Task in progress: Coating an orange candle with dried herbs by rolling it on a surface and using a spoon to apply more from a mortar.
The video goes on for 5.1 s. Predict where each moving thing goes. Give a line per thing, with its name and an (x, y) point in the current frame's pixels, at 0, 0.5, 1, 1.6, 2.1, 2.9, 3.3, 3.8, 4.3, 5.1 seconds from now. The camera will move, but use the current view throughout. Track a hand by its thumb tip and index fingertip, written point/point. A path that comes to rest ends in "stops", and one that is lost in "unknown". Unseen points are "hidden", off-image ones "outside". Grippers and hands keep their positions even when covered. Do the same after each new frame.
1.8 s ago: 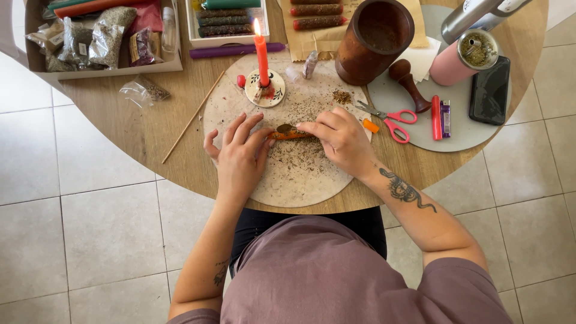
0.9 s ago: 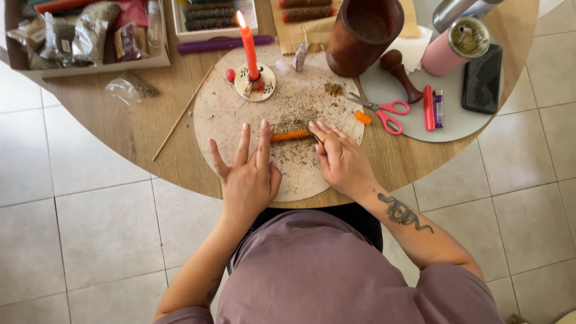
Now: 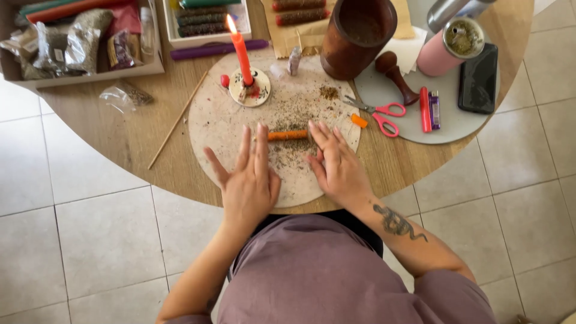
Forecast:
orange candle: (287, 135) (287, 128) (284, 132) (290, 149) (290, 152) (294, 143) (295, 141) (294, 147) stops
left hand: (268, 169)/(262, 126) (278, 160)/(277, 118) (283, 169)/(283, 126) (284, 187)/(289, 145) (286, 191)/(289, 148) (288, 171)/(286, 128) (286, 174)/(287, 130) (289, 180)/(289, 138) stops
right hand: (304, 157)/(311, 130) (291, 151)/(302, 142) (292, 159)/(299, 141) (298, 175)/(311, 163) (297, 181)/(314, 174) (294, 164)/(309, 155) stops

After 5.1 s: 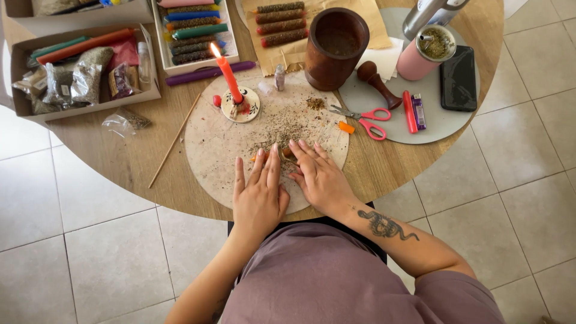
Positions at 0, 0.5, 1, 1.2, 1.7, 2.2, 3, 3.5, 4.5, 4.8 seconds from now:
small gold spoon with white handle: hidden hidden hidden (333, 126) (307, 145) hidden hidden (346, 45) stops
left hand: (281, 188)/(276, 148) (282, 192)/(279, 153) (278, 174)/(271, 129) (257, 179)/(241, 135) (259, 176)/(249, 138) (279, 158)/(273, 155) (253, 151)/(245, 139) (248, 152)/(247, 154) stops
right hand: (286, 175)/(298, 166) (286, 178)/(299, 171) (288, 159)/(298, 150) (318, 149)/(338, 155) (299, 163)/(314, 164) (295, 153)/(311, 157) (379, 51)/(371, 50) (358, 31)/(352, 37) (349, 39)/(343, 46) (359, 42)/(352, 49)

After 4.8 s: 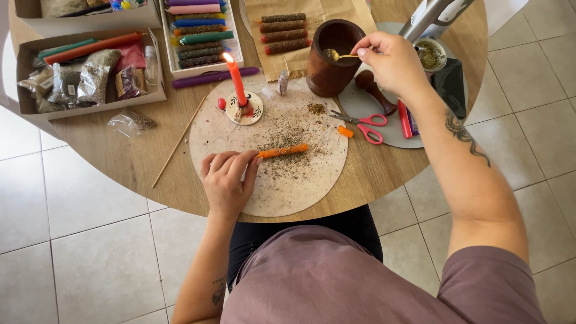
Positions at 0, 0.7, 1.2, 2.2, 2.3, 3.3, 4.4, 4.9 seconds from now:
small gold spoon with white handle: (346, 57) (355, 47) (296, 140) (275, 141) (278, 140) (299, 138) (305, 141) (296, 140)
left hand: (256, 156)/(255, 155) (251, 155)/(252, 153) (240, 155)/(242, 142) (245, 161)/(246, 136) stops
right hand: (359, 51)/(353, 58) (373, 44)/(363, 49) (308, 142)/(305, 139) (289, 138)/(274, 133) (295, 141)/(280, 138) (318, 139)/(303, 134) (326, 144)/(311, 138) (317, 142)/(300, 136)

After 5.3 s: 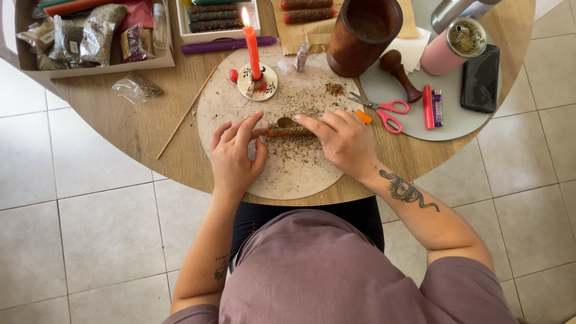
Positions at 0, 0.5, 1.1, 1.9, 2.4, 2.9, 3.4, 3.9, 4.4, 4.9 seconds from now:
small gold spoon with white handle: (294, 124) (351, 120) stops
right hand: (320, 126)/(299, 121) (358, 127)/(358, 122) (320, 144)/(316, 126) (302, 138)/(302, 126) (276, 150)/(270, 126) (274, 156)/(264, 130) (273, 151)/(274, 128) (279, 147)/(278, 113) (317, 150)/(318, 144) (301, 146)/(304, 139)

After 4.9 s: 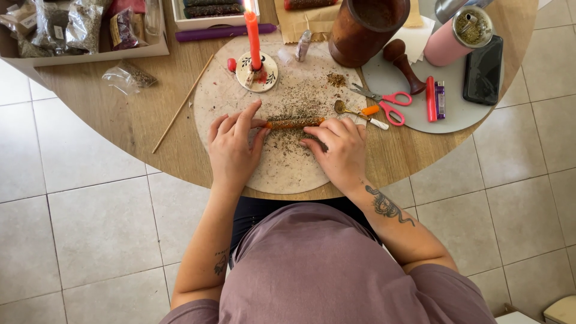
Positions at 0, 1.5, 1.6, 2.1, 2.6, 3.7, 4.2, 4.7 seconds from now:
right hand: (303, 139)/(307, 131) (344, 124)/(344, 117) (325, 142)/(325, 133) (302, 140)/(303, 133) (304, 128)/(310, 128) (321, 111)/(323, 112) (291, 114)/(292, 114) (279, 115)/(278, 116)

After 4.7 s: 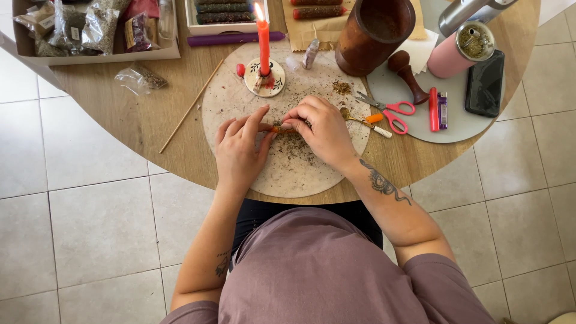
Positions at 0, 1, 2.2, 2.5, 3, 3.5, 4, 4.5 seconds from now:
right hand: (287, 120)/(286, 121) (308, 140)/(296, 130) (313, 137)/(300, 122) (308, 142)/(296, 129) (321, 140)/(308, 125) (330, 143)/(318, 123) (334, 147)/(318, 126) (341, 147)/(327, 121)

